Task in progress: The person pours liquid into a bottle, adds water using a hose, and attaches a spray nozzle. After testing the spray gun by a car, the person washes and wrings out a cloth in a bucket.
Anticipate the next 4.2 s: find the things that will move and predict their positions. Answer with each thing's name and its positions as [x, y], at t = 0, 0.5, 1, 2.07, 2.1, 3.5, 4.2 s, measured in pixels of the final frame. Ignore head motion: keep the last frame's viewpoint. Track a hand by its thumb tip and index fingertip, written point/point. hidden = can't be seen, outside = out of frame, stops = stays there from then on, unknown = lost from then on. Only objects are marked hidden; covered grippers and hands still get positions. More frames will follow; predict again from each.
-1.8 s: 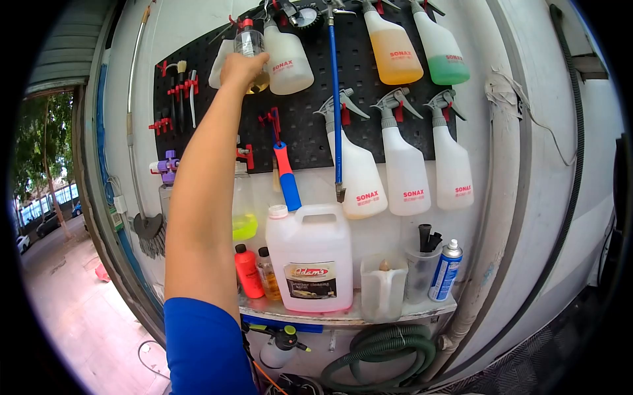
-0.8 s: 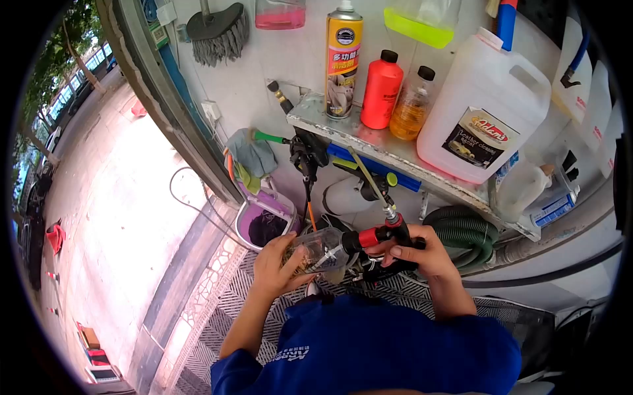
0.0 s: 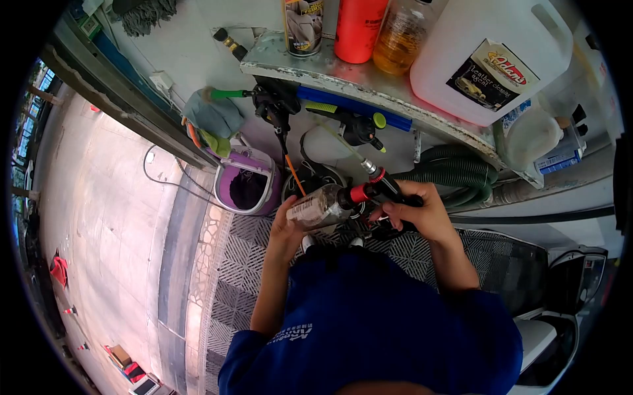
black and red spray gun head: [381, 188] [401, 179] [409, 179] [478, 32] [488, 7] hidden hidden
clear spray gun bottle: [316, 208] [332, 209] [342, 206] [352, 148] [354, 141] hidden hidden
left hand: [283, 215]/[298, 198] [294, 206]/[316, 191] [303, 202]/[326, 191] [314, 144]/[356, 150] [313, 138]/[357, 144] unknown
right hand: [386, 207]/[377, 199] [406, 202]/[396, 189] [417, 204]/[406, 191] [521, 93]/[508, 18] [537, 73]/outside unknown

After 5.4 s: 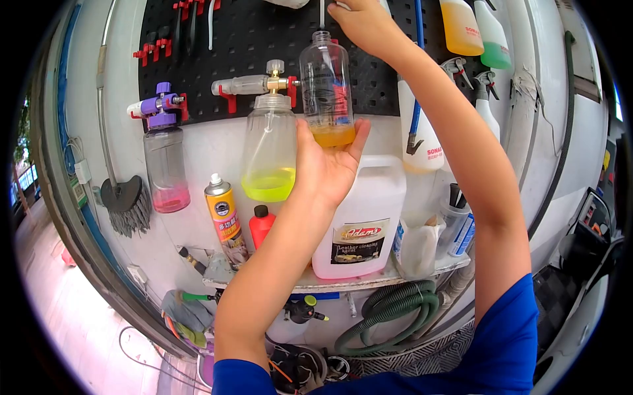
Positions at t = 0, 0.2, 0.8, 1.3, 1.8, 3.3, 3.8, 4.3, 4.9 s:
clear spray gun bottle: [327, 92] [331, 146] [398, 286] [387, 297] [269, 265] [240, 253] stops
clear bottle of amber concentrate: [294, 238] [294, 238] [294, 238] [294, 238] [294, 238] [294, 331] [280, 371] [275, 355] [198, 252]
black bottle cap: [294, 212] [294, 212] [294, 212] [294, 212] [294, 212] [295, 318] [286, 357] [295, 315] [383, 312]
yellow aerosol can: [226, 222] [226, 222] [226, 222] [226, 222] [217, 218] [212, 210] stops
left hand: [300, 119]/[339, 110] [290, 172]/[342, 170] [360, 376]/[346, 369] [294, 317]/[292, 315] [239, 244]/[211, 224] [311, 345]/[271, 313] [294, 392]/[278, 353] [282, 376]/[263, 336] [214, 258]/[196, 226]
right hand: [326, 8]/outside [369, 67]/[371, 34] [388, 308]/[405, 269] [373, 318]/[395, 277] [259, 293]/[279, 256] [271, 320]/[291, 304] [289, 363]/[268, 351] [310, 333]/[291, 326] [380, 318]/[381, 305]

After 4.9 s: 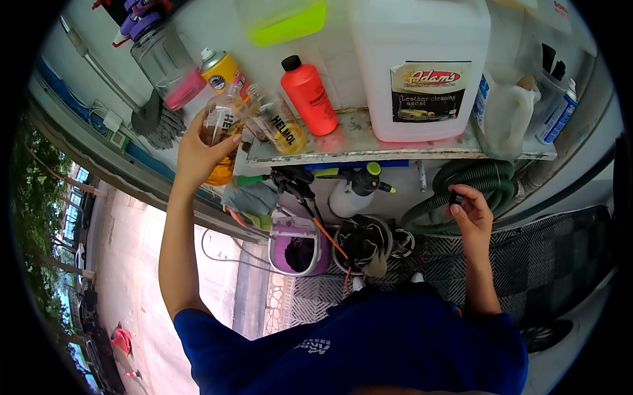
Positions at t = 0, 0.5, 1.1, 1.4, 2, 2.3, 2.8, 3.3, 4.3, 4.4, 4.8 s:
clear bottle of amber concentrate: [221, 136] [219, 132] [219, 132] [217, 128] [215, 125] stops
black bottle cap: [456, 199] [469, 206] [456, 209] [454, 208] [450, 210] stops
left hand: [237, 138]/[214, 108] [234, 135]/[212, 101] [230, 136]/[213, 99] [228, 135]/[212, 97] [227, 134]/[210, 92] [227, 134]/[210, 91] stops
right hand: [452, 207]/[456, 189] [464, 213]/[468, 197] [451, 216]/[454, 200] [450, 216]/[453, 200] [445, 218]/[448, 201] [445, 218]/[447, 201] [444, 220]/[448, 204] stops

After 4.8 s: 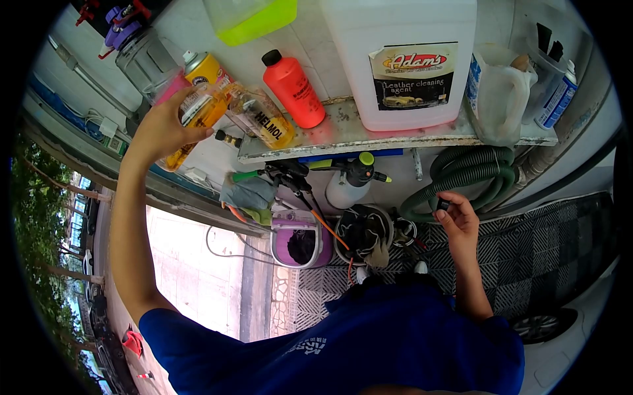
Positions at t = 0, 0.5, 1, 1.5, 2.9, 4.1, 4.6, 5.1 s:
clear bottle of amber concentrate: [196, 122] [196, 121] [196, 121] [196, 120] [197, 120] [227, 157] [206, 131] [199, 125]
black bottle cap: [442, 204] [441, 204] [440, 205] [441, 207] [439, 205] [347, 187] [392, 189] [396, 188]
left hand: [206, 134]/[192, 89] [206, 134]/[192, 88] [204, 134]/[192, 87] [205, 133]/[194, 86] [205, 134]/[193, 89] [237, 161]/[217, 135] [218, 136]/[196, 103] [209, 137]/[191, 97]
right hand: [438, 214]/[440, 196] [437, 213]/[440, 195] [435, 214]/[438, 197] [436, 216]/[440, 199] [434, 215]/[437, 198] [353, 197]/[340, 172] [392, 199]/[388, 174] [396, 200]/[393, 175]

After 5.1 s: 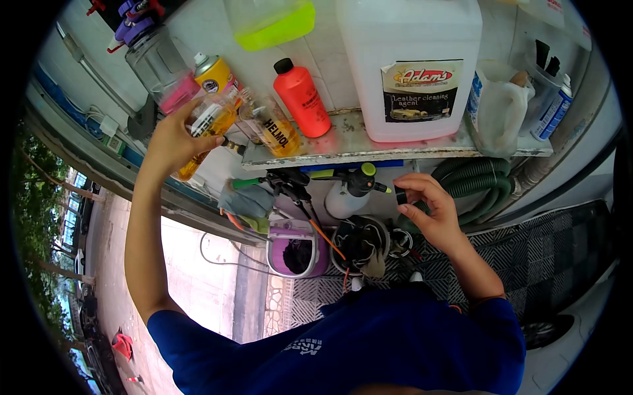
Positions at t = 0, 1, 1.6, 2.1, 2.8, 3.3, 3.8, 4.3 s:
clear bottle of amber concentrate: [208, 128] [204, 123] [205, 123] [209, 132] [310, 213] [323, 230] [344, 229] [346, 217]
black bottle cap: [402, 197] [404, 201] [405, 202] [396, 199] [315, 183] [329, 195] [353, 197] [350, 191]
left hand: [218, 141]/[201, 100] [212, 138]/[198, 92] [211, 137]/[199, 93] [221, 143]/[200, 103] [322, 236]/[305, 182] [318, 251]/[332, 194] [344, 252]/[344, 192] [349, 246]/[345, 186]
right hand: [401, 208]/[399, 184] [404, 213]/[402, 189] [404, 215]/[403, 190] [396, 211]/[394, 185] [328, 192]/[301, 175] [345, 197]/[310, 198] [351, 219]/[336, 173] [363, 203]/[340, 181]

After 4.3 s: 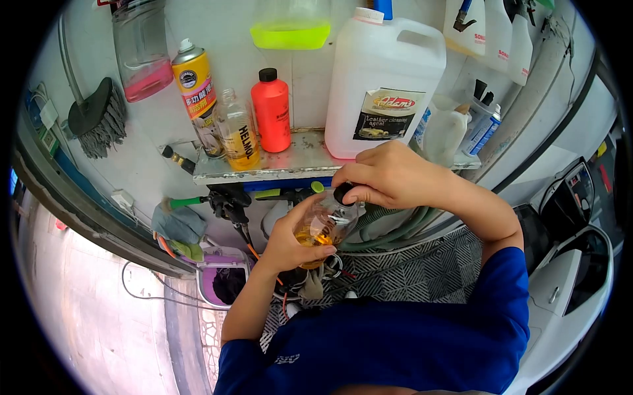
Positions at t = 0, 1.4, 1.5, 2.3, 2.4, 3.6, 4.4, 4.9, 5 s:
clear spray gun bottle: [238, 132] [218, 282] [214, 299] [212, 290] [213, 289] [214, 278] stops
clear bottle of amber concentrate: [322, 225] [269, 136] [269, 136] hidden hidden hidden hidden hidden hidden
black bottle cap: [345, 193] [268, 97] [268, 97] hidden hidden hidden hidden hidden hidden
orange and grey water hose: [166, 247] [166, 247] [166, 247] [166, 247] [166, 247] [192, 228] stops
left hand: [335, 250]/[322, 194] [229, 284]/[192, 274] [227, 298]/[196, 294] [217, 287]/[204, 291] [218, 286]/[205, 290] [217, 281]/[205, 279] stops
right hand: [360, 201]/[341, 182] [212, 231]/[202, 212] [185, 258]/[176, 244] [182, 271]/[175, 257] [191, 278]/[188, 266] [206, 272]/[205, 269] stops

